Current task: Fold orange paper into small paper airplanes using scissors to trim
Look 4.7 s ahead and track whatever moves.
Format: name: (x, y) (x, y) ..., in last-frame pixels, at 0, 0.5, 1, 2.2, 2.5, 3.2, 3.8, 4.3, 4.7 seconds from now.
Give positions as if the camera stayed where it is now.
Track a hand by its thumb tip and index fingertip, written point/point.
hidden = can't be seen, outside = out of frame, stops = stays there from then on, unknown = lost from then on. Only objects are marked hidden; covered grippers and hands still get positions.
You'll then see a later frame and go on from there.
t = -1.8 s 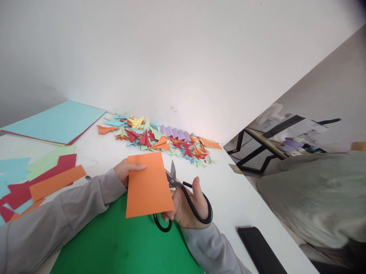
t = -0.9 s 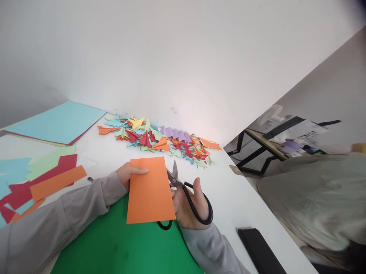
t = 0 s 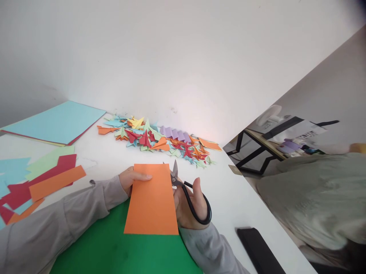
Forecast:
black-handled scissors: (182, 191) (182, 190) (182, 191) (183, 191) (182, 190) (196, 181) (196, 179) (201, 183) (201, 183)
small orange paper rectangle: hidden hidden hidden hidden hidden (168, 196) (165, 182) (171, 199) (166, 188)
larger orange paper sheet: (152, 198) (152, 198) hidden (151, 200) (150, 204) (149, 196) (147, 192) (150, 201) (132, 198)
right hand: (195, 174)/(163, 170) (194, 175)/(164, 171) (194, 175)/(163, 170) (196, 174)/(162, 170) (194, 175)/(162, 172) (186, 172)/(192, 169) (195, 181)/(197, 174) (167, 182)/(165, 188) (176, 177)/(177, 187)

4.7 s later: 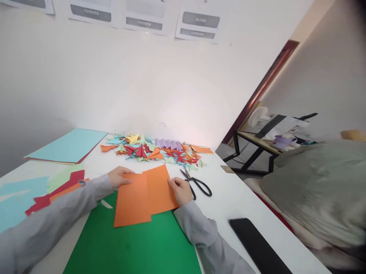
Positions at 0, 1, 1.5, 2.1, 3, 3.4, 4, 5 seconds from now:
small orange paper rectangle: (161, 189) (156, 190) (154, 182) (149, 180) (144, 181) (143, 176) (150, 185) (148, 183)
larger orange paper sheet: (133, 199) (79, 181) (83, 178) stops
left hand: (134, 185)/(137, 178) (107, 191)/(106, 180) (130, 191)/(144, 174) (143, 182)/(146, 183) (143, 188)/(142, 192) (139, 180)/(142, 180) unknown
right hand: (168, 179)/(170, 187) (165, 179)/(165, 187) (162, 172)/(162, 176) (150, 196)/(150, 181) (160, 186)/(155, 183) (157, 180)/(158, 182) (160, 179)/(163, 179) (162, 185)/(160, 179)

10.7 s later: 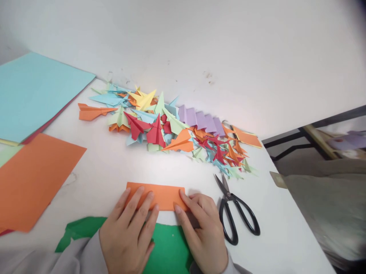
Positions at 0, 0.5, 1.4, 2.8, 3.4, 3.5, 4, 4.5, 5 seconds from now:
left hand: (158, 235)/(160, 207) (158, 234)/(160, 207) (156, 233)/(160, 210) (157, 230)/(159, 210) (159, 247)/(160, 205) (159, 249)/(161, 206) (159, 249)/(160, 207) (154, 249)/(156, 204) (124, 239)/(128, 198)
right hand: (180, 207)/(178, 191) (179, 208)/(178, 191) (182, 206)/(178, 191) (175, 210)/(177, 194) (172, 206)/(177, 192) (169, 205)/(176, 193) (166, 219)/(176, 195) (148, 237)/(159, 202) (147, 238)/(157, 203)

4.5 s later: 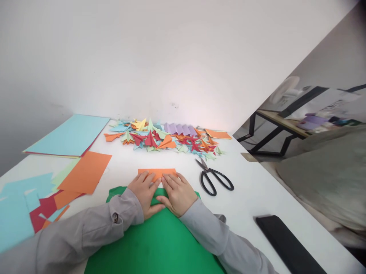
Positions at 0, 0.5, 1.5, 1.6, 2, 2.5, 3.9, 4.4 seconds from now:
small orange paper rectangle: (157, 174) (157, 175) (155, 167) (155, 167) (155, 166) (155, 167) (154, 167) (160, 162)
left hand: (163, 205)/(160, 180) (144, 201)/(142, 180) (154, 181)/(155, 170) (155, 181)/(155, 170) (154, 181)/(155, 171) (152, 179)/(154, 171) (153, 169)/(150, 172) (137, 158)/(137, 160)
right hand: (157, 196)/(161, 179) (156, 195)/(160, 179) (171, 179)/(171, 179) (170, 179)/(172, 178) (160, 180)/(161, 174) (178, 178)/(177, 178) (159, 170)/(157, 172) (170, 165)/(166, 165)

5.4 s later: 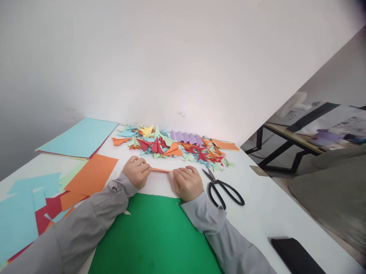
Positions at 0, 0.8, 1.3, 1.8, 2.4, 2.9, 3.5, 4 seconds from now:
left hand: (149, 168)/(150, 170) (152, 164)/(150, 166) (150, 158)/(145, 164) (150, 163)/(151, 155) (158, 167)/(156, 157) (161, 170)/(159, 167) (165, 171)/(159, 170) (166, 173)/(161, 173)
right hand: (176, 173)/(173, 174) (178, 166)/(181, 180) (178, 165)/(176, 171) (178, 165)/(177, 169) (174, 168)/(172, 166) (164, 178)/(161, 179) (168, 173)/(170, 176) (165, 175)/(166, 179)

